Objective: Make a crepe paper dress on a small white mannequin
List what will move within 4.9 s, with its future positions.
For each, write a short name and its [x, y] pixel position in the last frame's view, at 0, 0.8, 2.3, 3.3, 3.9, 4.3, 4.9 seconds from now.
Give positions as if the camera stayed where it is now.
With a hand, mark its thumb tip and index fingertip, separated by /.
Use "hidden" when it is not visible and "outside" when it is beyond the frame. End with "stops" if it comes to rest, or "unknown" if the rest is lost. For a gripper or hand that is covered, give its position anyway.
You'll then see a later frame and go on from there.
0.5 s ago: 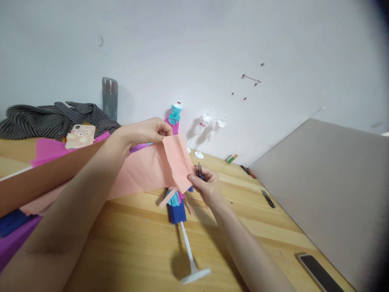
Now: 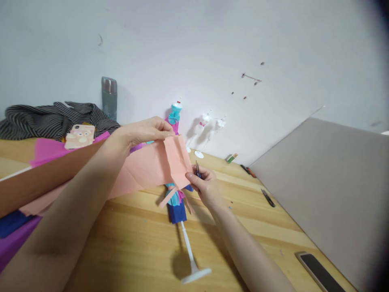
small black thread snips: [198, 172] [198, 173] [202, 169] [203, 170] [208, 169] [207, 169] [210, 169]
left hand: [176, 141]/[169, 145] [183, 146]/[175, 147] [178, 135]/[171, 137] [175, 140]/[173, 140] [176, 139]/[172, 138] [176, 141]/[173, 140] [167, 145]/[171, 143]
right hand: [185, 173]/[190, 180] [185, 174]/[189, 180] [189, 169]/[194, 179] [192, 168]/[194, 179] [196, 165]/[196, 172] [198, 165]/[197, 171] [205, 163]/[198, 168]

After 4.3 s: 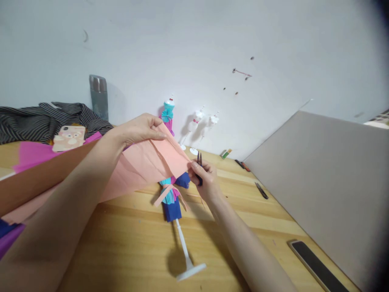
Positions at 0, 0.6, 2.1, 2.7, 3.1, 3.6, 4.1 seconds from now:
left hand: [167, 139]/[165, 138] [159, 144]/[163, 142] [158, 138]/[162, 136] [157, 138]/[162, 136] [158, 138]/[162, 136] [155, 137]/[158, 135] [153, 137]/[158, 134]
right hand: [190, 162]/[190, 168] [197, 160]/[191, 165] [201, 162]/[193, 172] [202, 162]/[193, 173] [202, 162]/[193, 173] [192, 169]/[191, 177] [195, 161]/[191, 171]

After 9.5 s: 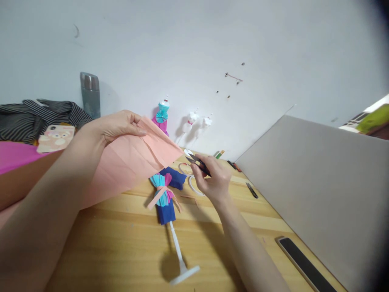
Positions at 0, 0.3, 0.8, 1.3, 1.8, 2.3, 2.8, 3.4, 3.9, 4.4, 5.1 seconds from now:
peach crepe paper strip: [126, 163] [127, 164] [127, 164] [126, 164] [127, 165] [128, 167] [129, 168] stops
small black thread snips: [198, 161] [195, 161] [195, 162] [195, 162] [193, 162] [191, 161] [190, 161] [190, 163] [191, 165] [191, 162] [188, 163]
left hand: [148, 135]/[150, 133] [149, 138]/[154, 135] [149, 138]/[151, 136] [149, 138]/[151, 136] [151, 138]/[152, 137] [151, 141]/[153, 139] [154, 143]/[156, 141] [154, 143]/[155, 142] [155, 143]/[154, 142] [155, 144]/[157, 143] [156, 147]/[157, 146]
right hand: [194, 164]/[194, 158] [192, 163]/[192, 158] [192, 164]/[192, 158] [192, 164]/[192, 159] [190, 164]/[190, 159] [190, 166]/[187, 156] [188, 165]/[187, 155] [188, 164]/[186, 157] [189, 165]/[185, 160] [188, 165]/[186, 157] [190, 168]/[184, 154]

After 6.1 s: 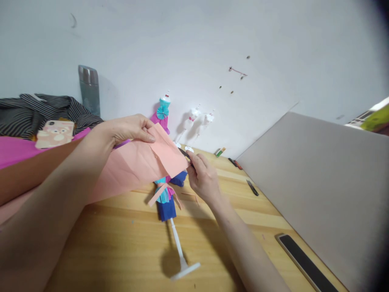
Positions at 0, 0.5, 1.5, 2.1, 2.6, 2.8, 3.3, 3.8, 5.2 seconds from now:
left hand: [157, 144]/[157, 142] [158, 144]/[159, 143] [160, 146]/[161, 146] [161, 147]/[162, 146] [161, 148]/[162, 147] [161, 148]/[163, 147] [161, 149]/[162, 147] [162, 150]/[163, 149] [165, 152]/[166, 150]
right hand: [189, 164]/[184, 150] [189, 163]/[182, 153] [191, 165]/[183, 151] [191, 167]/[183, 149] [191, 168]/[182, 153] [191, 168]/[182, 154] [191, 168]/[182, 153] [189, 168]/[182, 150] [181, 170]/[188, 148]

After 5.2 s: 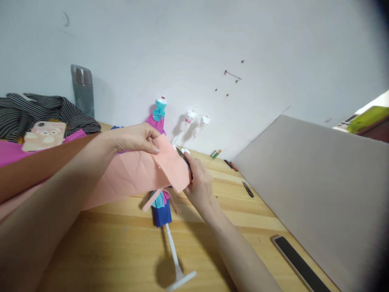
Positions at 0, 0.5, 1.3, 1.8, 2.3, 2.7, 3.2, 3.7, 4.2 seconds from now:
right hand: [178, 173]/[184, 150] [182, 171]/[183, 150] [186, 170]/[182, 151] [186, 170]/[182, 151] [183, 170]/[181, 152] stops

